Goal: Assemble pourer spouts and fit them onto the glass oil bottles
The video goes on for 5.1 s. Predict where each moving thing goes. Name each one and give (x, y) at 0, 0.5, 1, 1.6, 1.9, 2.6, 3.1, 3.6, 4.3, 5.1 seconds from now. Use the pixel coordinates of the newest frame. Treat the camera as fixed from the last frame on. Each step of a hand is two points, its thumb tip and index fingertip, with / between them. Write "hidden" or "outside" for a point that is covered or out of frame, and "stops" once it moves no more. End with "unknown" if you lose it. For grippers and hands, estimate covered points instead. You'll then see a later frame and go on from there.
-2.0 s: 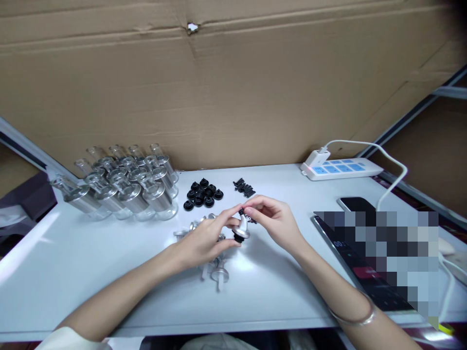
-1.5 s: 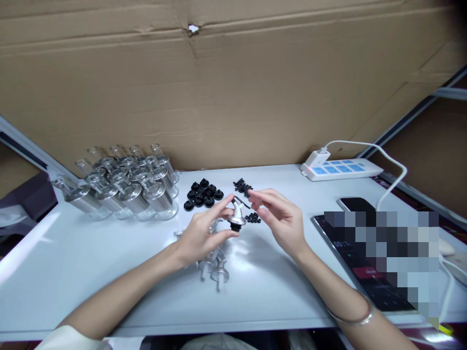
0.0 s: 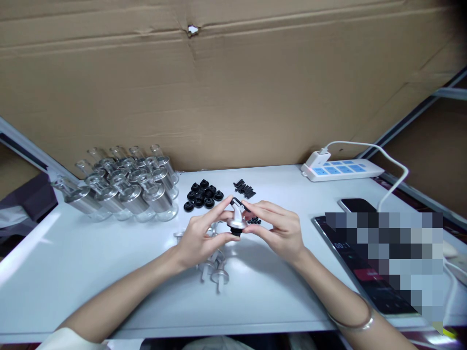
silver pourer spout with black flip cap: (237, 219) (236, 219) (242, 225) (238, 223) (253, 201) (250, 204) (251, 203) (260, 196) (256, 201) (264, 214)
glass oil bottle with steel sleeve: (161, 199) (161, 199) (161, 199) (161, 199) (159, 200) (156, 201) (148, 182) (229, 224) (243, 238) (244, 245)
left hand: (236, 238)/(231, 194) (237, 237)/(233, 194) (240, 242)/(244, 201) (237, 243)/(249, 206) (193, 188)/(191, 156) (152, 186)/(153, 175) (143, 178)/(141, 152) (224, 226)/(233, 202) (247, 241)/(249, 197) (253, 238)/(263, 210)
right hand: (243, 228)/(241, 202) (243, 229)/(240, 204) (239, 221)/(239, 222) (238, 220)/(238, 221) (256, 199)/(254, 200) (253, 201)/(250, 200) (254, 199)/(252, 202) (261, 192)/(258, 193) (258, 196)/(254, 196) (272, 209)/(260, 206)

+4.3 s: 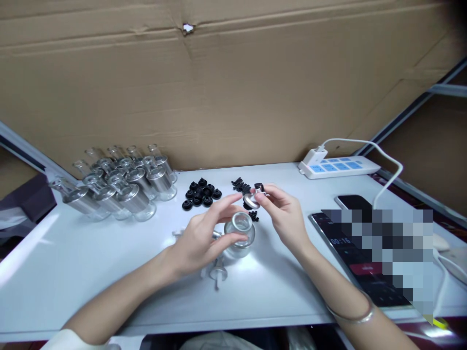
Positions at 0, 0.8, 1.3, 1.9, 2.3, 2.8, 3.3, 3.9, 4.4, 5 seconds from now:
silver pourer spout with black flip cap: (252, 198) (260, 211) (254, 216) (249, 218) (248, 219) (247, 220) (248, 222) (257, 232) (256, 232) (258, 236)
glass oil bottle with steel sleeve: (239, 235) (241, 242) (241, 242) (242, 243) (242, 243) (241, 244) (241, 247) (249, 254) stops
left hand: (243, 238)/(245, 194) (249, 234)/(260, 207) (250, 235)/(261, 208) (252, 232)/(258, 203) (251, 235)/(260, 208) (240, 215)/(261, 206) (243, 214)/(259, 218) (246, 216)/(259, 236) (245, 217)/(254, 240) (248, 220)/(265, 236)
right hand: (254, 193)/(251, 194) (268, 206)/(256, 203) (262, 213)/(249, 210) (250, 216)/(237, 211) (253, 218)/(236, 213) (252, 220)/(235, 212) (252, 232)/(233, 211) (255, 248)/(247, 223) (250, 245)/(249, 225) (253, 247)/(251, 230)

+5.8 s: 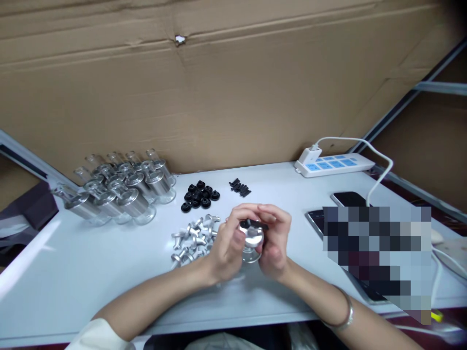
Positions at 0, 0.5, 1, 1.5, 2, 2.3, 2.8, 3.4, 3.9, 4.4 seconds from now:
silver pourer spout with black flip cap: (252, 233) (188, 182) (145, 175) (146, 179) (140, 180) stops
glass oil bottle with steel sleeve: (250, 250) (209, 218) (157, 201) stops
silver pourer spout: hidden hidden hidden hidden (213, 235) (213, 235) (213, 235) (215, 236) (217, 228) (225, 224)
left hand: (241, 233)/(259, 222) (192, 194)/(199, 176) (155, 183)/(156, 175) (156, 186)/(155, 178) unknown
right hand: (276, 249)/(262, 211) (290, 196)/(275, 183) (272, 186)/(256, 187) (229, 214)/(228, 213) (224, 243)/(214, 247) (223, 242)/(214, 246) (224, 242)/(215, 246) (225, 240)/(218, 244) (225, 226)/(221, 231) (229, 215)/(227, 221)

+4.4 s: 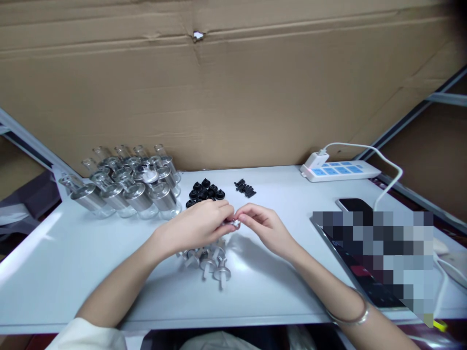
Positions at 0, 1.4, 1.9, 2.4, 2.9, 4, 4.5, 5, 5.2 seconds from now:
silver pourer spout: (234, 223) (234, 223) (234, 224) (234, 225) (233, 227) (229, 226) (230, 229) stops
small black plastic insert: hidden hidden hidden hidden (256, 210) (236, 215) (234, 219) stops
left hand: (236, 227)/(229, 228) (240, 221)/(236, 217) (239, 222)/(236, 218) (240, 223)/(236, 220) (237, 226)/(233, 224) (230, 221)/(230, 224) (231, 224)/(231, 228) stops
right hand: (239, 214)/(235, 220) (257, 200)/(253, 203) (265, 212)/(256, 213) (263, 212)/(257, 215) (259, 209)/(256, 210) (240, 218)/(231, 212) (239, 221)/(230, 216) (238, 224)/(228, 219) (236, 225)/(228, 219)

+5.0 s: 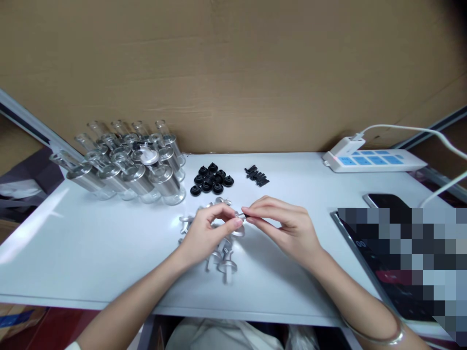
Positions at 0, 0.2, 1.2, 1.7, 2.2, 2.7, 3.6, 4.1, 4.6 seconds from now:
silver pourer spout: (238, 225) (238, 226) (241, 227) (241, 226) (241, 227) (240, 230) (241, 228) (247, 218) (250, 215)
left hand: (242, 219)/(241, 224) (241, 218)/(239, 223) (246, 222)/(243, 227) (244, 221)/(243, 224) (244, 224)/(243, 227) (243, 226)/(239, 231) (243, 221)/(240, 225) (212, 192)/(217, 188) (210, 183)/(216, 176)
right hand: (250, 218)/(239, 213) (248, 220)/(238, 212) (250, 216)/(245, 218) (251, 217)/(245, 217) (250, 220)/(246, 220) (247, 221)/(246, 224) (239, 225)/(242, 223) (250, 211)/(250, 211) (254, 208)/(254, 209)

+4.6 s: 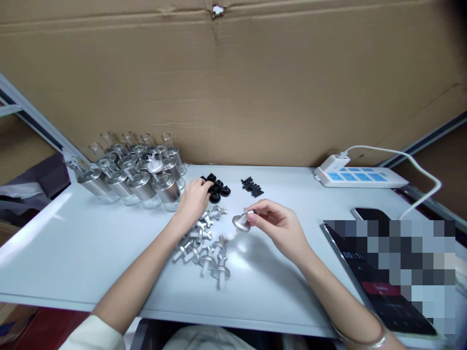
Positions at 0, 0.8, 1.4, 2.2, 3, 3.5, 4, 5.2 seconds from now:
silver pourer spout: (242, 221) (251, 206) (246, 204) (243, 210) (244, 214) (243, 218) (242, 220) (240, 215)
black ribbed rubber stopper: hidden (228, 206) (230, 206) (233, 209) (233, 213) (234, 217) (233, 219) (237, 214)
left hand: (208, 192)/(214, 185) (233, 215)/(226, 202) (233, 219)/(227, 201) (232, 215)/(228, 203) (234, 220)/(231, 208) (236, 224)/(233, 212) (237, 226)/(235, 215) (237, 219)/(233, 213)
right hand: (246, 215)/(246, 216) (260, 204)/(261, 204) (254, 206)/(255, 206) (245, 215)/(243, 211) (246, 218)/(244, 216) (244, 219)/(246, 221) (243, 219)/(247, 226) (242, 214)/(240, 208)

